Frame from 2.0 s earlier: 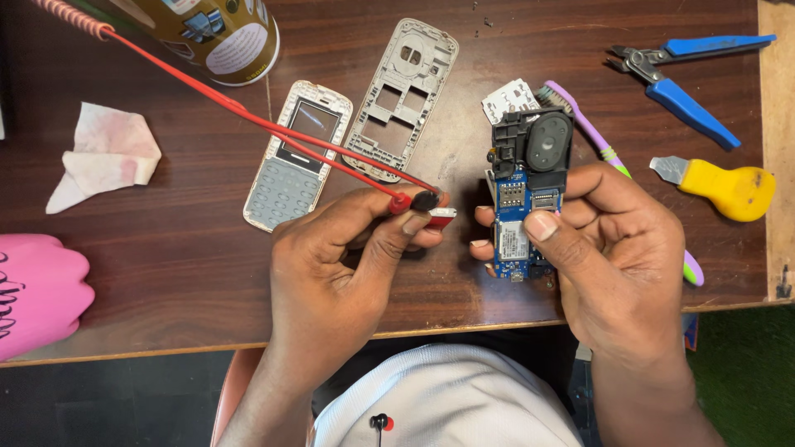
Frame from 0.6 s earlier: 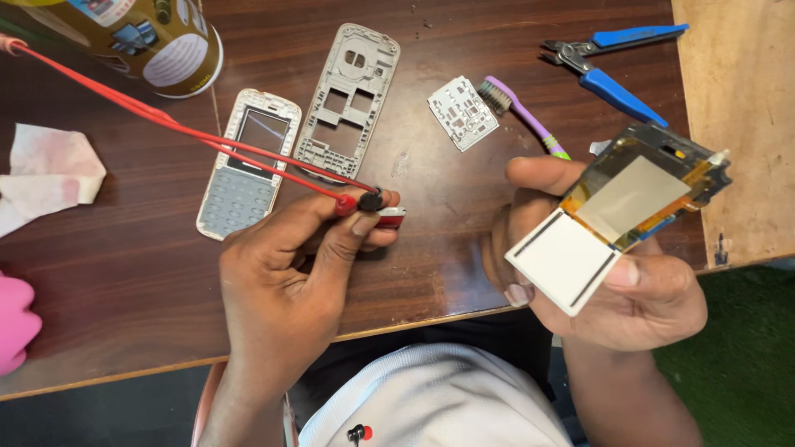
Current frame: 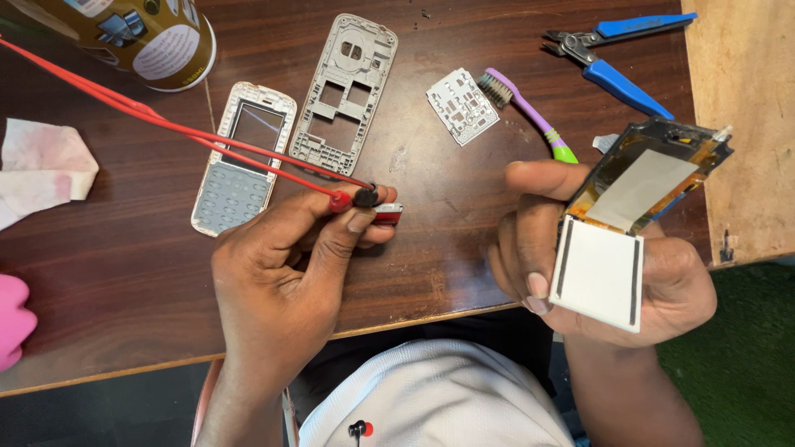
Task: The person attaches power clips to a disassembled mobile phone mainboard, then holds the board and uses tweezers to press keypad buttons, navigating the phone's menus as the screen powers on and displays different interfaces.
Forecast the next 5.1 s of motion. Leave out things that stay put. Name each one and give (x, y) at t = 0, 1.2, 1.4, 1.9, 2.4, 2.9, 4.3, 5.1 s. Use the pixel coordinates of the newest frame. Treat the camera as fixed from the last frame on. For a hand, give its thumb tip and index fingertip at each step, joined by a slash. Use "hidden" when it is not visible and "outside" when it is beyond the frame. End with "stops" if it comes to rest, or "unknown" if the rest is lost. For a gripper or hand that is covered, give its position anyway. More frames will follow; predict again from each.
blue phone mainboard with screen: (627, 217) (592, 173) (591, 173) (588, 176) (584, 181) (579, 185) (567, 198) (502, 214)
red phone battery: (386, 215) (398, 212) (397, 213) (394, 216) (391, 220) (385, 221) (358, 197) (347, 336)
red and black alligator clip leads: (350, 197) (361, 193) (358, 194) (357, 198) (353, 204) (344, 206) (307, 187) (276, 244)
left hand: (356, 213)/(368, 196) (373, 207)/(381, 190) (370, 207)/(378, 190) (368, 209)/(380, 192) (367, 214)/(375, 197) (356, 215)/(365, 198) (387, 248)/(224, 113) (342, 333)/(245, 244)
right hand: (639, 255)/(525, 169) (751, 149)/(505, 130) (751, 149)/(506, 130) (742, 156)/(506, 135) (748, 153)/(504, 148) (751, 164)/(495, 151) (732, 173)/(490, 163) (498, 239)/(496, 162)

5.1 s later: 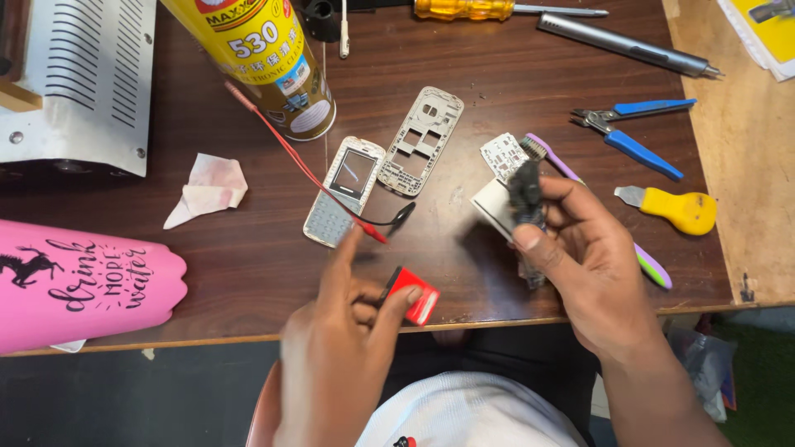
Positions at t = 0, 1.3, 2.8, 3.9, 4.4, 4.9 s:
blue phone mainboard with screen: (524, 217) (475, 240) (508, 230) (492, 255) (498, 258) (508, 265)
red phone battery: (412, 296) (517, 220) (554, 239) (632, 252) (598, 254) (618, 273)
left hand: (409, 293)/(352, 227) (471, 267)/(451, 231) (509, 275)/(503, 226) (467, 270)/(499, 235) (474, 279)/(501, 266) (470, 287)/(509, 286)
right hand: (521, 232)/(521, 185) (520, 256)/(506, 231) (499, 294)/(540, 230) (667, 259)/(618, 255) (629, 261)/(595, 227) (602, 286)/(632, 236)

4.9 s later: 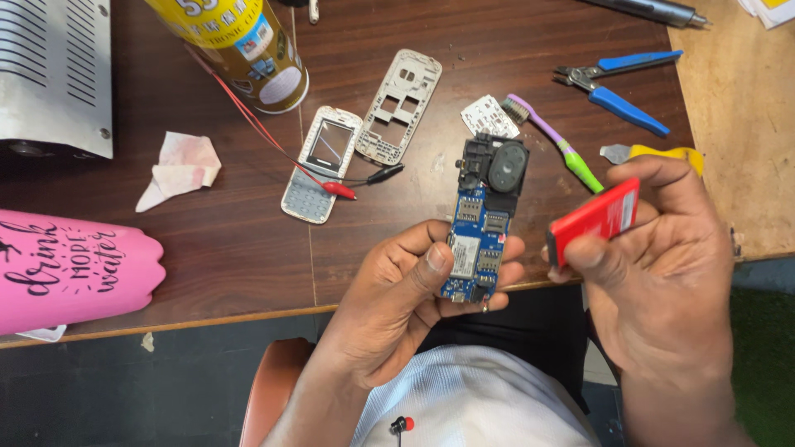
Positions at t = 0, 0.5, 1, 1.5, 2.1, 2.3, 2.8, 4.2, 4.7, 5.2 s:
blue phone mainboard with screen: (482, 220) (481, 215) (483, 217) (482, 218) (479, 218) (454, 199) (431, 187) (478, 204) (482, 210) (443, 190)
red phone battery: (595, 222) (500, 227) (491, 221) (488, 225) (484, 226) (464, 212) (452, 199) (463, 234) (465, 241) hidden
left hand: (442, 242)/(485, 243) (440, 242)/(490, 242) (440, 228)/(495, 240) (441, 227)/(494, 234) (449, 237)/(485, 236) (469, 243)/(460, 210) (454, 216)/(420, 211) (457, 207)/(455, 174) (460, 198)/(450, 182) (417, 173)/(424, 159)
right hand: (578, 236)/(610, 184) (496, 227)/(518, 172) (495, 223)/(503, 171) (492, 233)/(498, 177) (491, 234)/(491, 178) (472, 297)/(474, 202) (455, 263)/(458, 210) (514, 232)/(489, 201) (516, 236)/(488, 211) outside

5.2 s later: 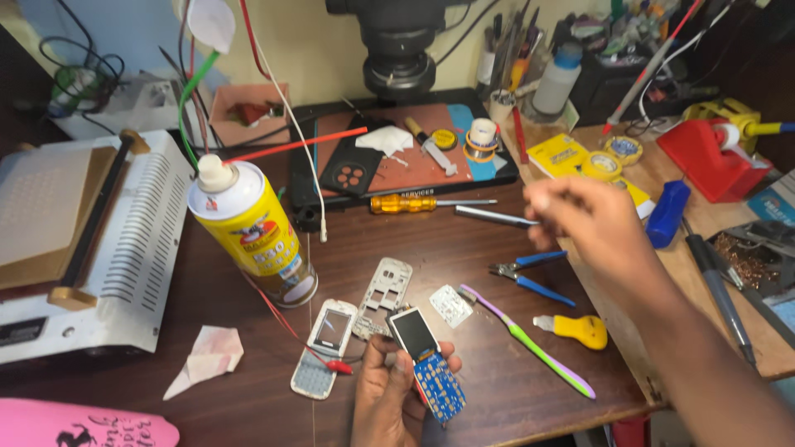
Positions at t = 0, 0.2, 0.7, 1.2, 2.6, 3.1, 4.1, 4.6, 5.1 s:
blue phone mainboard with screen: (426, 364) (430, 360) (430, 346) (425, 366) (441, 378) (447, 380) stops
metal tweezers: hidden hidden hidden hidden (573, 424) (573, 438) (568, 445) stops
left hand: (405, 352)/(409, 339) (410, 351)/(414, 342) (418, 353)/(418, 346) (398, 356)/(409, 346) (412, 367)/(421, 348) (421, 368)/(427, 353) (428, 373)/(430, 353) stops
right hand: (540, 203)/(531, 201) (517, 97)/(511, 94) (502, 10)/(495, 1) unknown

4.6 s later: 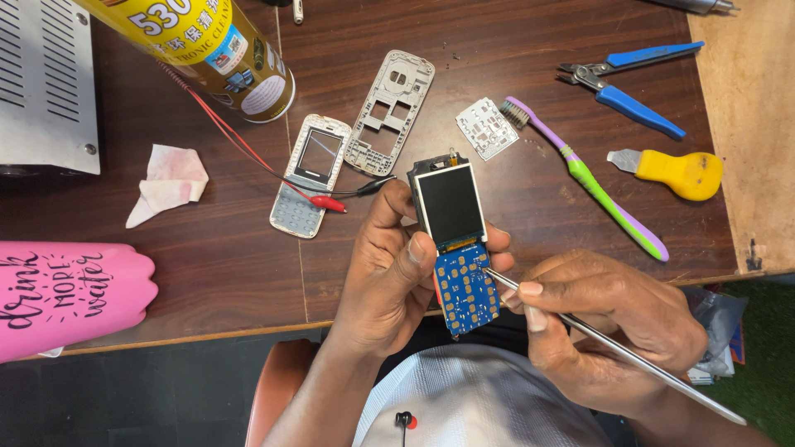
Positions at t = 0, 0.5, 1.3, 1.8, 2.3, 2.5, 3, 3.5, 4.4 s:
left hand: (422, 234)/(436, 200) (425, 232)/(435, 200) (429, 230)/(431, 213) stops

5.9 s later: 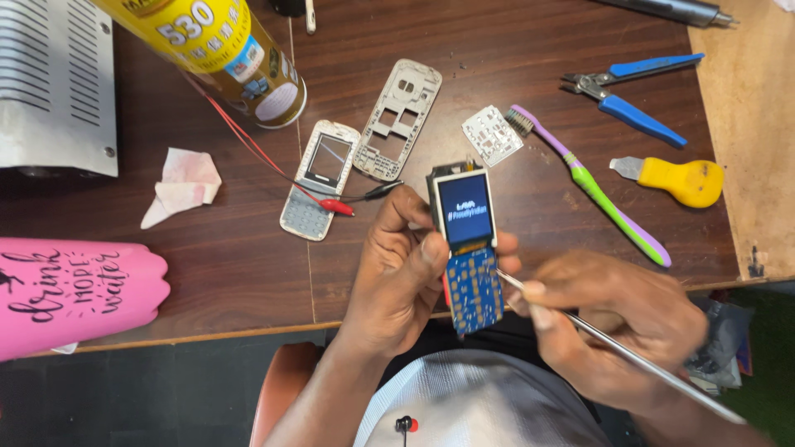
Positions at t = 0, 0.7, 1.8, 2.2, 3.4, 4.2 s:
blue phone mainboard with screen: (468, 250) (473, 275) (483, 275) (484, 275) (468, 267) (469, 267)
red phone battery: (446, 288) hidden (455, 314) (456, 312) hidden hidden
metal tweezers: (619, 348) (590, 251) (637, 315) (639, 315) (606, 256) (601, 254)
left hand: (436, 235)/(436, 222) (437, 265)/(437, 246) (453, 260)/(446, 241) (454, 263)/(447, 244) (432, 252)/(445, 237) (434, 254)/(442, 242)
right hand: (541, 302)/(546, 289) (553, 233)/(543, 208) (581, 292)/(575, 264) (580, 293)/(576, 268) (559, 228)/(563, 211) (552, 227)/(554, 204)

